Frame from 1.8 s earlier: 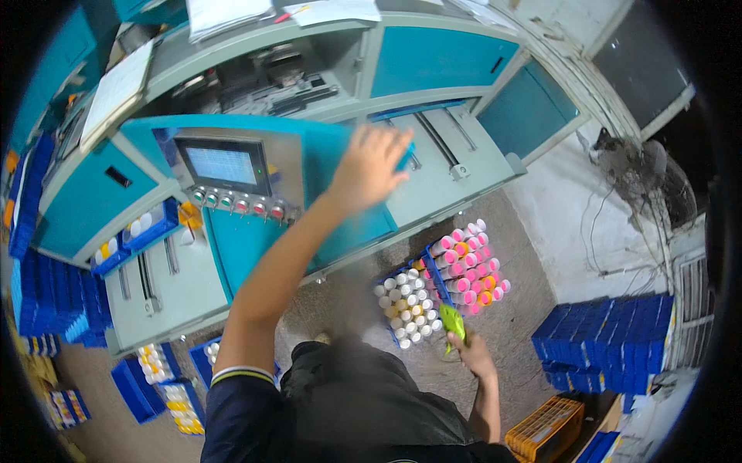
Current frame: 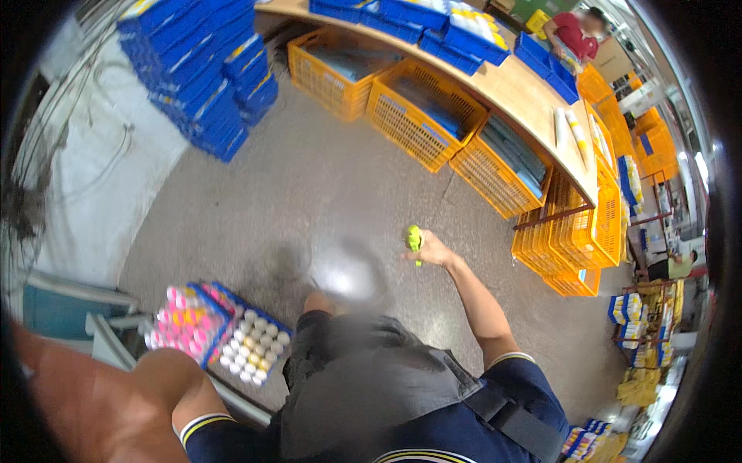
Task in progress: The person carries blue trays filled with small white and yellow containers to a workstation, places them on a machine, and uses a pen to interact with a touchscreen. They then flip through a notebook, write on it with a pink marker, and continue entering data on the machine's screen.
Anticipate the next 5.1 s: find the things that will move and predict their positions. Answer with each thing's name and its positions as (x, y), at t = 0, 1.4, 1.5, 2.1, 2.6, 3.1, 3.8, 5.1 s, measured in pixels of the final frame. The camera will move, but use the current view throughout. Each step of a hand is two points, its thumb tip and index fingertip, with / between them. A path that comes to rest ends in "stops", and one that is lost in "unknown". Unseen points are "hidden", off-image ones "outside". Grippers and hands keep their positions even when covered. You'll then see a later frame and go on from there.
green air blow gun: (415, 241) (464, 175) (468, 177) (416, 226) (428, 216) (465, 254) (402, 160) (456, 229)
blue tray of white and yellow tubes: (475, 31) (471, 46) (474, 44) (430, 92) (370, 362) (418, 287) (416, 253) (433, 260)
right hand: (402, 256)/(408, 245) (463, 175)/(472, 186) (467, 178)/(478, 187) (429, 214)/(425, 207) (432, 221)/(433, 213) (477, 252)/(458, 248) (412, 164)/(403, 155) (470, 227)/(449, 217)

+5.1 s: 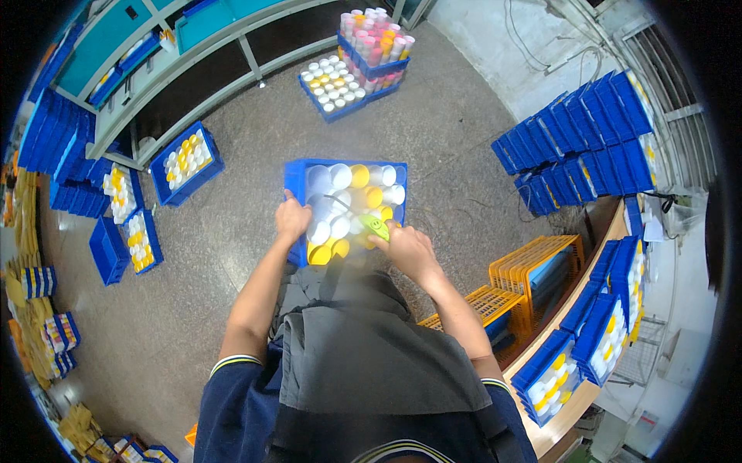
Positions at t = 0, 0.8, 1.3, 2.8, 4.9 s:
green air blow gun: (374, 227) (427, 200) (435, 213) (309, 144) (322, 181)
blue tray of white and yellow tubes: (347, 211) (334, 188) (325, 184) (255, 121) (201, 17)
left hand: (305, 208)/(281, 191) (272, 209)/(267, 214) (264, 213)/(263, 216) (236, 151)/(216, 152) (238, 83)/(238, 81)
right hand: (371, 239)/(388, 233) (421, 207)/(434, 214) (429, 218)/(447, 238) (299, 150)/(322, 157) (313, 179)/(313, 192)

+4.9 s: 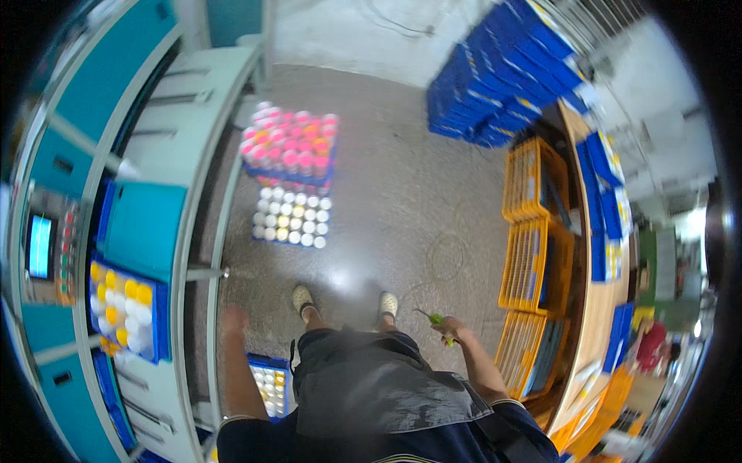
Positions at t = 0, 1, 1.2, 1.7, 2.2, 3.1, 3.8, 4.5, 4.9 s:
green air blow gun: (436, 319) (519, 346) (533, 347) (537, 330) (540, 327) (568, 303) (558, 318) (565, 283) (566, 267)
blue tray of white and yellow tubes: (606, 257) (606, 257) (606, 257) (606, 257) (606, 261) (544, 304) (526, 315) (531, 317) (537, 320)
left hand: (243, 316)/(236, 312) (518, 242)/(509, 236) (600, 234)/(593, 230) (609, 202)/(601, 200) (595, 256)/(590, 254) (520, 309)/(502, 313) (498, 338)/(487, 337) (505, 350)/(494, 352) (511, 357)/(503, 360)
right hand: (432, 326)/(439, 331) (519, 343)/(512, 349) (534, 345)/(528, 351) (538, 334)/(535, 337) (541, 332)/(536, 328) (566, 311)/(562, 308) (562, 324)/(562, 314) (567, 290)/(567, 282) (569, 274)/(567, 267)

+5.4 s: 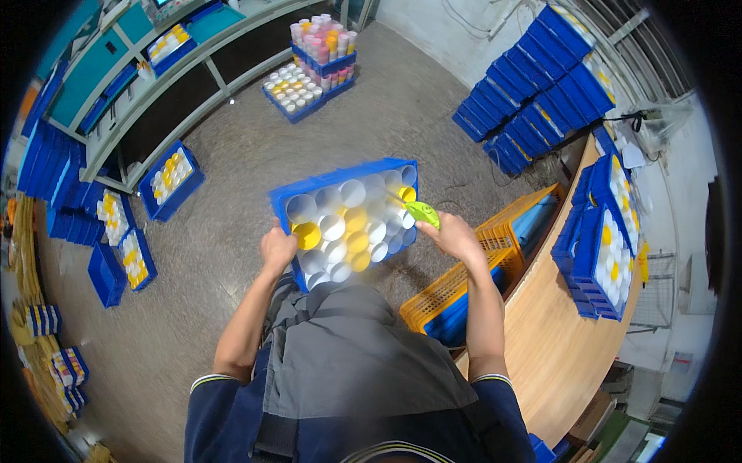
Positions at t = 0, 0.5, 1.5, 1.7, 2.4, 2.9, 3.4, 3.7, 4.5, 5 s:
green air blow gun: (422, 214) (376, 229) (427, 209) (437, 221) (377, 263) (427, 236) (448, 233) (526, 321) hidden hidden
blue tray of white and yellow tubes: (349, 223) (336, 229) (325, 215) (321, 213) (307, 215) (320, 209) (329, 199) (302, 178) (237, 42) (217, 22)
left hand: (291, 237)/(274, 221) (293, 232)/(271, 221) (269, 242)/(267, 248) (264, 244)/(264, 248) (263, 236)/(266, 243) (267, 236)/(268, 241) (265, 234)/(266, 234) (245, 227)/(247, 225) (226, 77)/(227, 81) (220, 34)/(223, 44)
right hand: (418, 225)/(434, 224) (370, 244)/(389, 235) (421, 219)/(438, 225) (432, 230)/(450, 236) (375, 273)/(393, 269) (425, 248)/(441, 242) (444, 240)/(457, 241) (523, 315)/(519, 323) (376, 129)/(380, 129) (306, 65)/(314, 66)

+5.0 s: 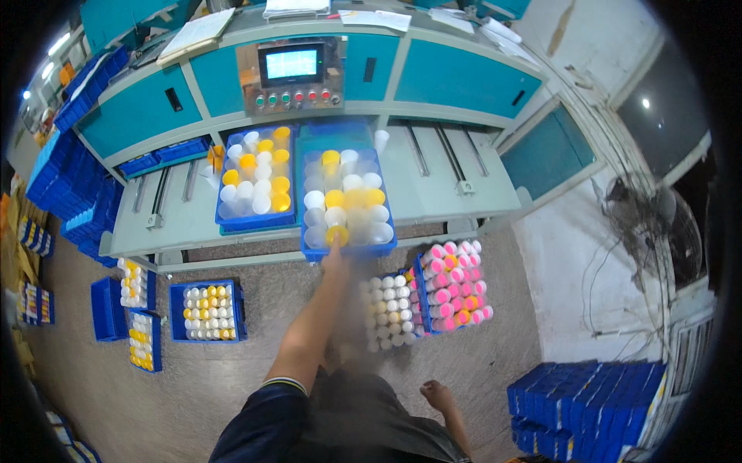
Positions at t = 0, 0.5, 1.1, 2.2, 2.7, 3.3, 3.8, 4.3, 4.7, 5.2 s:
blue tray of white and yellow tubes: (345, 201) (338, 163) stops
red pen: hidden hidden (210, 171) (210, 171) (210, 171) (210, 171) (208, 152) (298, 101) (310, 92) (310, 83)
left hand: (340, 237)/(337, 242) (302, 289)/(300, 288) (276, 296)/(277, 300) (217, 176)/(214, 170) (217, 164)/(214, 152) (209, 159)/(209, 149) (201, 159)/(188, 138) (236, 127)/(232, 123) (200, 150)/(198, 147) (205, 139)/(203, 135)
right hand: (419, 389)/(426, 385) (319, 157)/(320, 148) (304, 128)/(304, 123) (307, 8)/(298, 2) (246, 13)/(238, 10) (210, 162)/(211, 159) (218, 147)/(220, 147) (277, 104)/(273, 103) (307, 88)/(304, 80) (309, 81)/(306, 72)

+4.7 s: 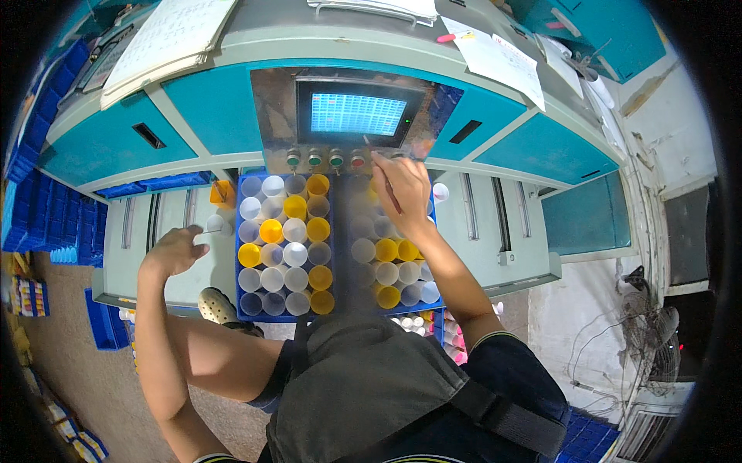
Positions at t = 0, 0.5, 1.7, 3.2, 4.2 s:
red pen: (390, 190) (393, 176) (410, 175) (406, 175) (355, 151)
left hand: (204, 247)/(200, 231) (211, 235)/(205, 215) (221, 237)/(215, 211) stops
right hand: (381, 170)/(378, 157) (387, 159)/(386, 144) (402, 160)/(400, 151) (399, 164)/(397, 152) (373, 149)/(363, 105)

